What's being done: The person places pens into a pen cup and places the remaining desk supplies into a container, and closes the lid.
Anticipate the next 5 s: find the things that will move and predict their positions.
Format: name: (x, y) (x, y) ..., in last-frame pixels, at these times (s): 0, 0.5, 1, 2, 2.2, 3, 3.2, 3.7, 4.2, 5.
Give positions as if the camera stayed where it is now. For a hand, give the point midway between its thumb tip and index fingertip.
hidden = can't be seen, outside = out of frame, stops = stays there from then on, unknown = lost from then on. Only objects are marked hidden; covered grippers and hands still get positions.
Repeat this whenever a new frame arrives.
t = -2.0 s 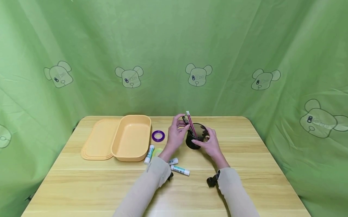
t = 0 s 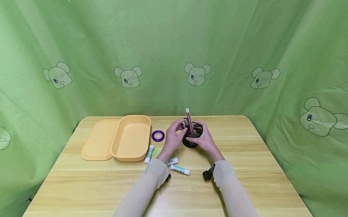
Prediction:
white glue stick: (171, 162) (171, 162) (171, 162) (171, 162) (171, 162) (171, 162) (167, 163) (167, 162) (167, 162) (168, 150)
left hand: (194, 124) (193, 125) (191, 125) (154, 117) (140, 120) (126, 130) (125, 131) stops

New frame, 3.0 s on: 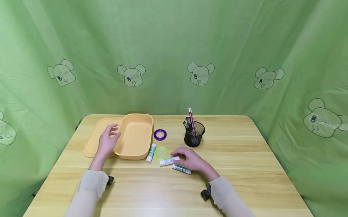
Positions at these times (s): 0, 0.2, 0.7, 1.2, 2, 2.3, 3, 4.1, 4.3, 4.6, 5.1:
white glue stick: (170, 161) (169, 162) (169, 161) (170, 161) (171, 149) (171, 147) (162, 139) (129, 127) (129, 127) (132, 130) (132, 132)
right hand: (181, 157) (180, 158) (180, 159) (180, 159) (183, 149) (182, 146) (173, 139) (141, 129) (140, 128) (142, 130) (142, 131)

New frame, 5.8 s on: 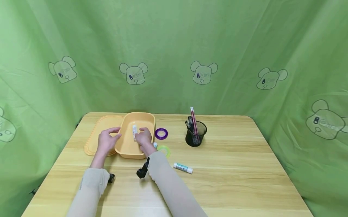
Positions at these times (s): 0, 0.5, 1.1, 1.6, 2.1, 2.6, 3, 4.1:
white glue stick: (135, 133) (127, 135) stops
purple tape roll: (162, 134) (162, 134) (162, 134) (162, 134) (162, 134) (161, 134) (162, 134) (161, 126)
right hand: (147, 131) (143, 131) (142, 125) (160, 121) (171, 126) (169, 132) (169, 132) (169, 124)

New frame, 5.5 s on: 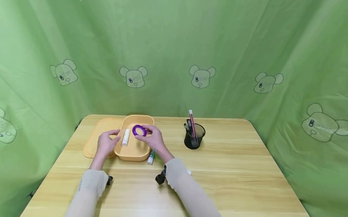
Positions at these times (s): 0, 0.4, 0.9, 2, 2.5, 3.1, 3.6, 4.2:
purple tape roll: (139, 131) (129, 139) (128, 146) (127, 151) stops
right hand: (148, 131) (137, 139) (136, 146) (137, 148) (136, 147) (147, 136) (161, 137) (162, 149)

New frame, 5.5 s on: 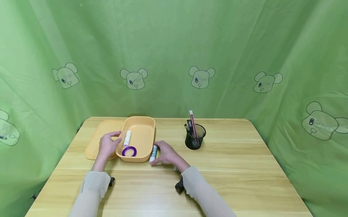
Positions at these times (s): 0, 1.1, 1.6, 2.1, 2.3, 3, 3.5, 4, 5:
teal and white glue stick: (153, 154) (157, 147) (149, 140) (139, 139) (135, 140) (135, 137) (133, 139) stops
right hand: (161, 152) (165, 145) (157, 139) (147, 138) (145, 138) (144, 136) (142, 137) (143, 138) (141, 135)

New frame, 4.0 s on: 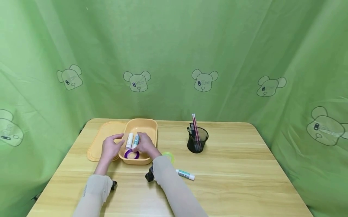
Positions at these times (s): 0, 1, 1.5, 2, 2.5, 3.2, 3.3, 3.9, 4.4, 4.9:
light green tape roll: (167, 158) (167, 158) (167, 158) (167, 158) (167, 158) (167, 158) (167, 159) (168, 159) (168, 155) (162, 146)
right hand: (145, 140) (143, 137) (147, 133) (166, 139) (177, 149) (175, 158) (174, 158) (174, 157) (174, 153) (169, 145)

